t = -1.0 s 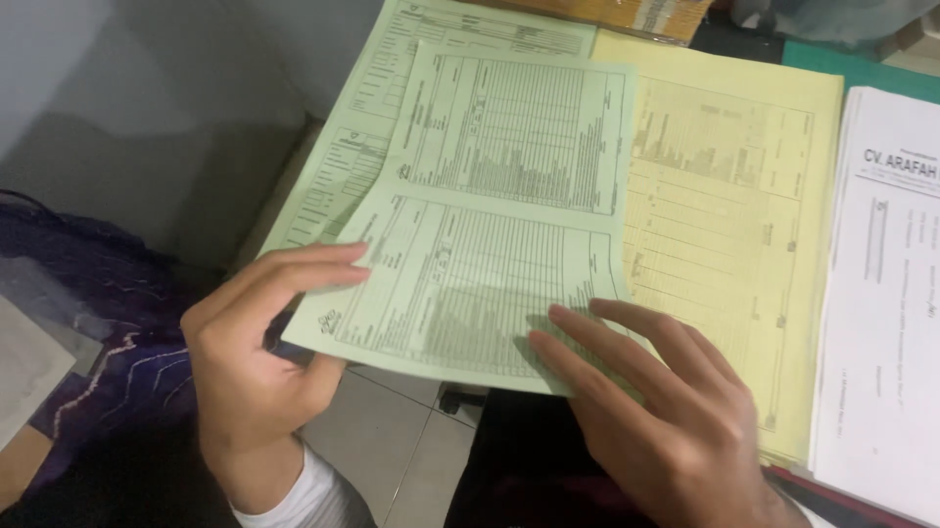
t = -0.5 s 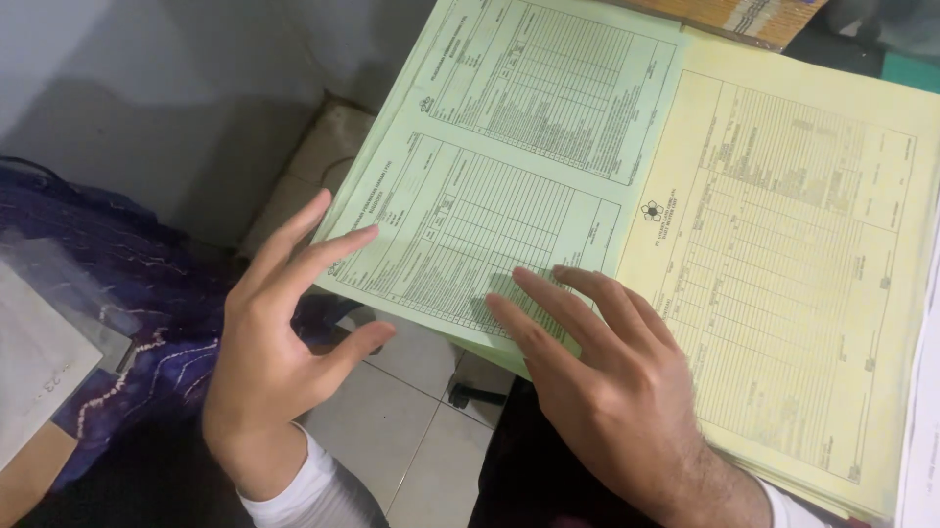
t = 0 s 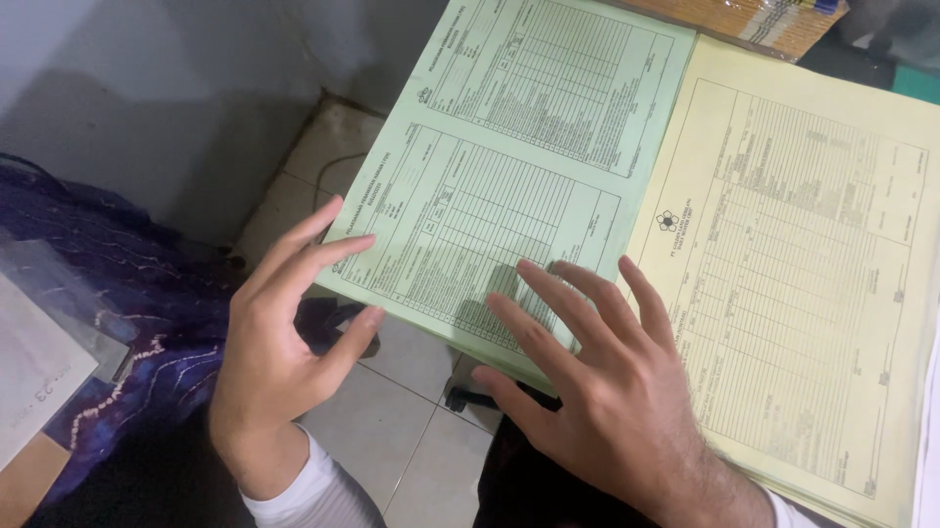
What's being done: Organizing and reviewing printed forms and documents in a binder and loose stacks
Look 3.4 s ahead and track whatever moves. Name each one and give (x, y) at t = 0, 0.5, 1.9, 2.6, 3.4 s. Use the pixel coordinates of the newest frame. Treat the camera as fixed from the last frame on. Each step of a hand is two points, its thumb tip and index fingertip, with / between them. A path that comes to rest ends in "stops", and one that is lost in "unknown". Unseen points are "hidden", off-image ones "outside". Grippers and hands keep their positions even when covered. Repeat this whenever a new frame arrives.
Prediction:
left hand: (376, 306)/(366, 241) (381, 308)/(376, 243) (700, 337)/(712, 240) (880, 471)/outside (925, 475)/outside
right hand: (477, 373)/(494, 299) (484, 360)/(496, 308) outside outside outside

